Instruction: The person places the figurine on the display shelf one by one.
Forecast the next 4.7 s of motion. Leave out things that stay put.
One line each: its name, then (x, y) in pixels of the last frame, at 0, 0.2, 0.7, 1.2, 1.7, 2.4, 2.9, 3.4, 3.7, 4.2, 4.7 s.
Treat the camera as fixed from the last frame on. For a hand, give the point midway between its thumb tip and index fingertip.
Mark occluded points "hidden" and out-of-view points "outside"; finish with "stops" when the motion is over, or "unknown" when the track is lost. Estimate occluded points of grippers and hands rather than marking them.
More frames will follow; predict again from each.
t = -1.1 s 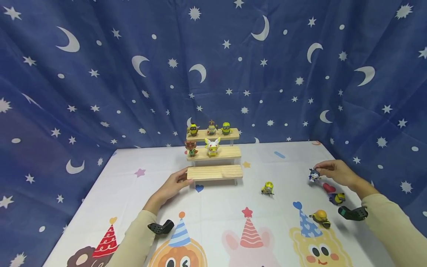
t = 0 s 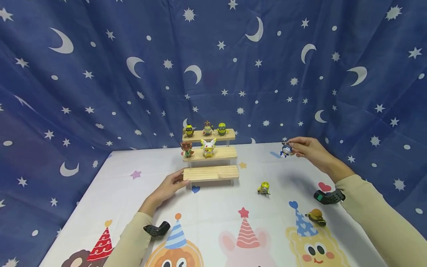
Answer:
small purple and white figurine: (286, 150) (280, 150) (268, 147) (256, 146) (246, 147) (232, 149) (227, 150) stops
right hand: (287, 144) (282, 143) (268, 140) (256, 138) (245, 140) (231, 140) (226, 141) (224, 142) (224, 142) (230, 139) (242, 143)

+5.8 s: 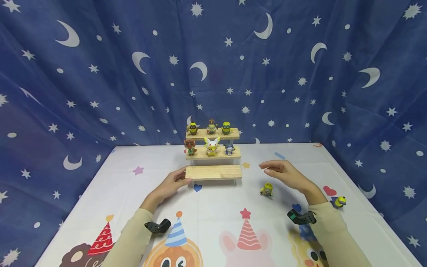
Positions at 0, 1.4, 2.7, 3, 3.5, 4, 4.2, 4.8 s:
yellow and gray minion figurine: (268, 190) (267, 189) (266, 189) (263, 182) (255, 172) (239, 170) (233, 170) (216, 170)
right hand: (261, 168) (264, 190) (264, 190) (262, 183) (254, 172) (238, 169) (232, 169) (214, 170)

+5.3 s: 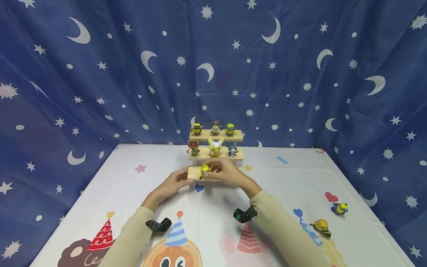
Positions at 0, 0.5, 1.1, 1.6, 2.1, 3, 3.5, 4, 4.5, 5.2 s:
yellow and gray minion figurine: (204, 171) (196, 170) stops
right hand: (202, 171) (193, 168) (190, 169) (191, 169) (192, 167) (209, 175) (233, 185) (269, 193) (298, 201) (320, 223)

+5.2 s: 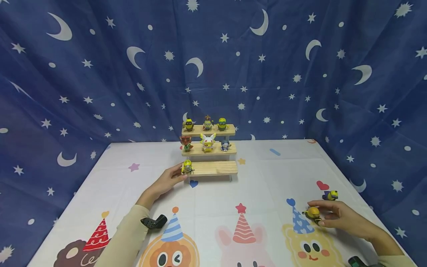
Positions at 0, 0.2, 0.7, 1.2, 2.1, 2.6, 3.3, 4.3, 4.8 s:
minion figurine with orange hat: (313, 214) (313, 214) (312, 214) (306, 206) (271, 184) (253, 175) (232, 166) (212, 160) (208, 163)
right hand: (312, 212) (312, 213) (310, 213) (305, 205) (270, 183) (252, 175) (230, 165) (211, 159) (206, 161)

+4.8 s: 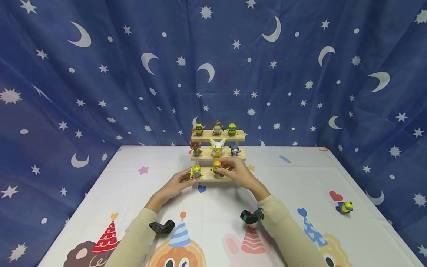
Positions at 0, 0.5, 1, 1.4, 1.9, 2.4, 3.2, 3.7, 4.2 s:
right hand: (215, 166) (213, 170) (213, 171) (213, 172) (213, 172) (213, 172) (222, 167) (247, 168) (284, 175)

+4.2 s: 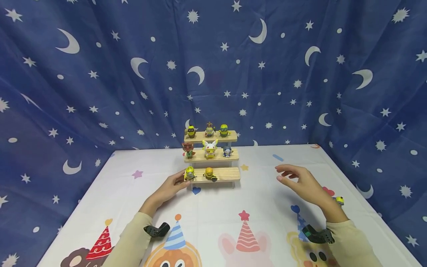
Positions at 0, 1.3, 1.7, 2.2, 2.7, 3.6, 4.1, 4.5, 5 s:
minion figurine with blue cape: (339, 200) (339, 200) (333, 203) (331, 199) (316, 191) (288, 181) (275, 176) (258, 170) (240, 168)
right hand: (276, 173) (336, 193) (334, 197) (333, 194) (318, 186) (290, 177) (276, 171) (259, 166) (242, 164)

